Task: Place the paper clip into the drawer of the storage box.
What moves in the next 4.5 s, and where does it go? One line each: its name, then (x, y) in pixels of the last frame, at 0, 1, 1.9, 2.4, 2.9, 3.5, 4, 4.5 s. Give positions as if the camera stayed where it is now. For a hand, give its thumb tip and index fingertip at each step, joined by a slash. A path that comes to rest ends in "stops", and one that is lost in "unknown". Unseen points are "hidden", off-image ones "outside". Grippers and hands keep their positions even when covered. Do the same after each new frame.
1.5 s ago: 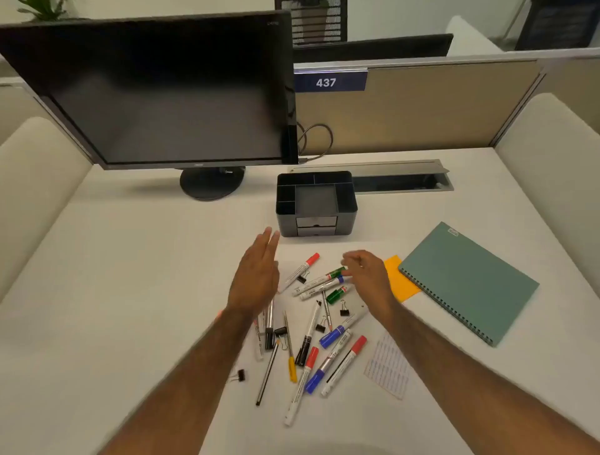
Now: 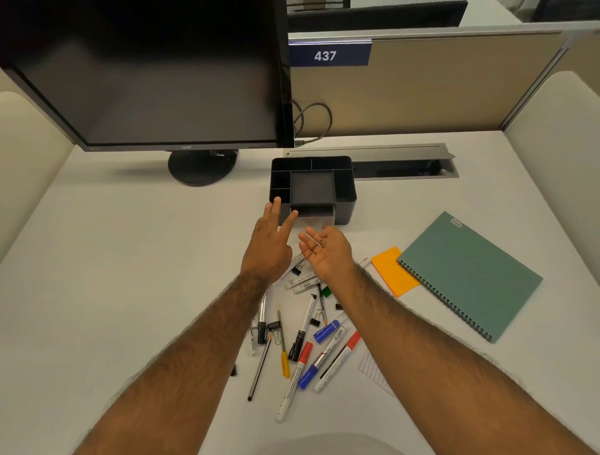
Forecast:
black binder clip: hidden hidden (315, 213) (310, 228) stops
black binder clip: (296, 270) (296, 270) (296, 270) (296, 270) (297, 268) (299, 265) (307, 216) (315, 219)
left hand: (284, 244)/(292, 210) (196, 329)/(178, 310) (196, 329)/(178, 309) (290, 277)/(290, 275) (299, 267)/(294, 267) (298, 269)/(294, 267) (304, 220)/(303, 214) (281, 255)/(282, 241)
right hand: (316, 237)/(315, 229) (332, 299)/(342, 290) (313, 213)/(315, 209) (321, 307)/(324, 304) (317, 324)/(319, 309) (326, 333)/(320, 311) (326, 332)/(319, 310) (329, 338)/(329, 323)

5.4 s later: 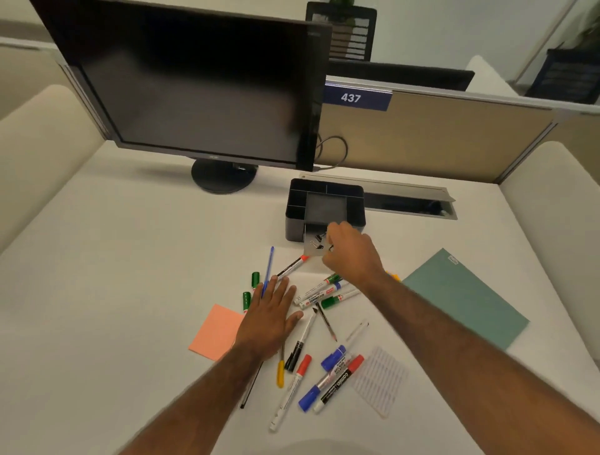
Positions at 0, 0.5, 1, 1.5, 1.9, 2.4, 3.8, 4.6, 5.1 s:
small translucent drawer: (317, 242) (317, 242) (317, 242) (317, 242) (317, 242) (317, 242) (323, 243) (322, 232) (327, 232)
black binder clip: (274, 336) (274, 336) (273, 336) (293, 300) (308, 272) (327, 239) hidden hidden hidden
black binder clip: (228, 372) (228, 372) (238, 365) (239, 362) (238, 362) (238, 360) hidden hidden hidden
left hand: (300, 311)/(292, 282) (215, 347)/(223, 328) (231, 374)/(233, 367) (232, 369)/(238, 352) (238, 370)/(242, 356) (239, 365)/(242, 355) (315, 249)/(305, 216) (308, 227)/(307, 222) (309, 335)/(311, 308)
right hand: (326, 253)/(327, 241) (315, 326)/(314, 321) (274, 335)/(276, 325) (282, 342)/(271, 322) (286, 352)/(270, 330) (329, 246)/(330, 237) (334, 249)/(341, 219) (341, 227)/(342, 221) (356, 328)/(349, 319)

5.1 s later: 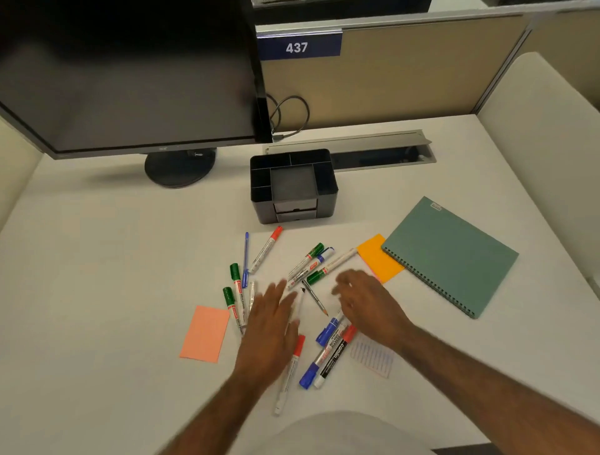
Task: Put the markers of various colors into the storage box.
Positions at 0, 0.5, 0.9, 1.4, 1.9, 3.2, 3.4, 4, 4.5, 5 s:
white marker with red cap: (289, 375) (295, 357) (285, 312) (271, 251) (253, 175) (259, 193) stops
red-capped marker with black label: (335, 356) (332, 356) (338, 333) (280, 374) (286, 372) (271, 228) (249, 174) (253, 186) stops
white marker with red cap: (266, 250) (266, 250) (266, 250) (266, 250) (266, 250) (266, 250) (266, 250) (266, 250) (262, 257) (258, 222)
left hand: (296, 318)/(294, 290) (290, 363)/(293, 345) (346, 344)/(337, 323) (280, 247)/(278, 244) (253, 164)/(252, 164) (276, 222)/(275, 220) (250, 165)/(249, 163) (242, 182)/(235, 174) (243, 269)/(247, 261) (260, 223)/(261, 223)
right hand: (344, 299)/(336, 292) (360, 351)/(351, 335) (344, 333)/(339, 328) (315, 321)/(308, 312) (308, 366)/(292, 347) (304, 266)/(301, 257) (301, 287)/(300, 280) (295, 282)/(292, 279) (275, 248)/(268, 238) (254, 225)/(247, 212)

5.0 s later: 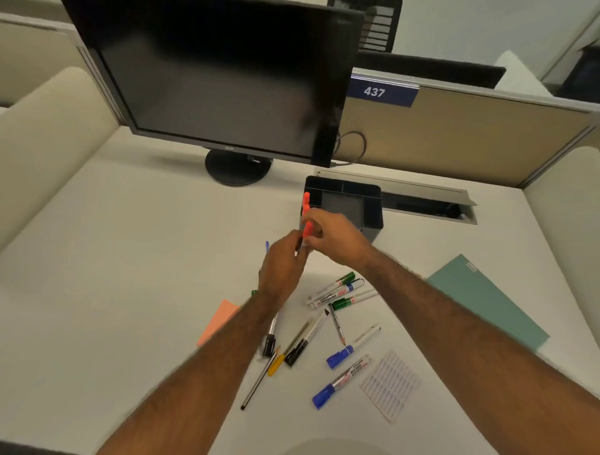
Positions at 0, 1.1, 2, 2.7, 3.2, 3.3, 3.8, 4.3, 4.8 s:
white marker with red cap: (305, 237) (323, 200) stops
slim marker with blue cap: (381, 360) (381, 360) (368, 283) (388, 182) (375, 195) stops
thick marker with blue cap: (341, 381) (341, 381) (341, 381) (352, 373) (353, 377) (348, 361) (359, 265) (393, 169) (374, 190)
left hand: (311, 238)/(309, 238) (309, 228)/(307, 219) (348, 348)/(333, 317) (335, 379)/(335, 372) (337, 374)/(338, 369) (338, 363)/(338, 356) (338, 294)/(337, 285) (320, 319)/(319, 319) (317, 316)/(318, 316)
right hand: (303, 239)/(301, 226) (363, 315)/(355, 309) (363, 292)/(362, 283) (385, 183)/(392, 179) (403, 213)/(402, 207) (378, 254)/(374, 249) (347, 275)/(351, 268) (386, 173)/(387, 169) (391, 186)/(391, 180)

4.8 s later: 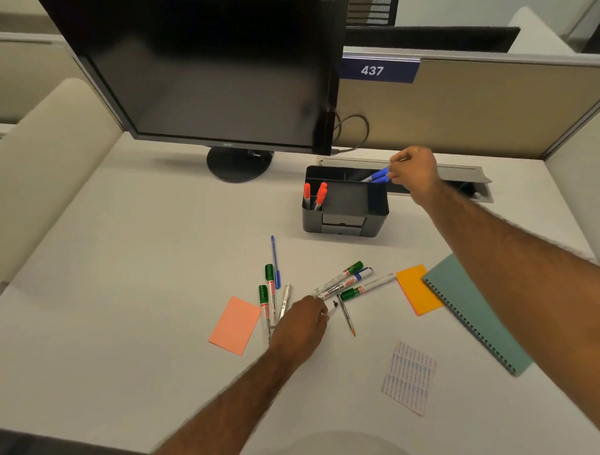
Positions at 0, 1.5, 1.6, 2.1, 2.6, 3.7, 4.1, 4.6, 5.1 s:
white marker with blue band: (347, 282) (347, 282) (347, 282) (354, 281) (374, 185) (378, 175) stops
white marker with green cap: (367, 286) (367, 286) (367, 286) (367, 286) (367, 286) (360, 301) (353, 288) (344, 202) (321, 156)
left hand: (324, 309)/(325, 308) (345, 294)/(335, 284) (343, 293)/(331, 283) (332, 288)/(331, 284) (336, 273)/(333, 255) (332, 303)/(332, 294) (342, 300)/(336, 283) (331, 189)/(331, 189) (324, 147)/(314, 148)
right hand: (393, 169)/(393, 164) (384, 262)/(381, 262) (389, 267)/(385, 266) (371, 266)/(374, 257) (389, 168)/(390, 166) (369, 290)/(352, 283) (362, 294)/(353, 286) (354, 233)/(353, 211) (361, 268)/(356, 256)

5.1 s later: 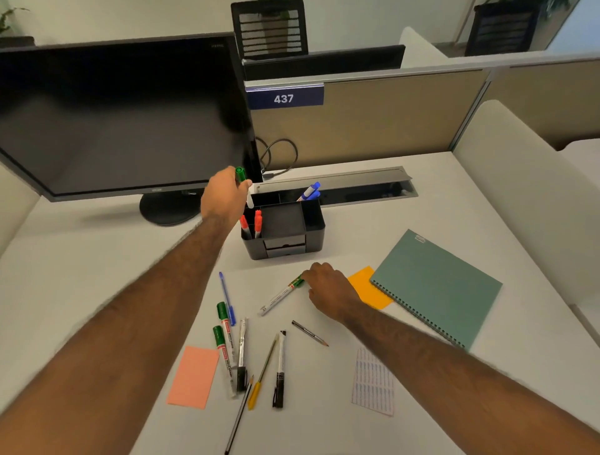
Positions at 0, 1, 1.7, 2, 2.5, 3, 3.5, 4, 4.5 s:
white marker with green cap: (245, 187) (242, 207) stops
white marker with green cap: (282, 296) (287, 277) (229, 178) (247, 206) (252, 205) stops
white marker with green cap: (227, 330) (227, 330) (227, 330) (227, 330) (227, 330) (227, 330) (216, 332) (247, 296) (230, 185)
white marker with green cap: (225, 360) (225, 360) (225, 360) (225, 360) (225, 360) (225, 360) (229, 340) (235, 349) (235, 349)
left hand: (248, 178)/(239, 180) (281, 280)/(277, 262) (229, 169)/(224, 164) (240, 186)/(238, 185) (215, 245)/(222, 248) (190, 301)/(201, 308) (211, 303)/(215, 308) (239, 255)/(235, 263) (224, 158)/(220, 155)
right hand: (311, 285)/(304, 274) (293, 275)/(291, 270) (290, 279)/(289, 274) (294, 301)/(293, 298) (259, 352)/(251, 348) (219, 359)/(226, 334) (238, 342)/(247, 329) (261, 306)/(270, 308) (266, 322)/(268, 320)

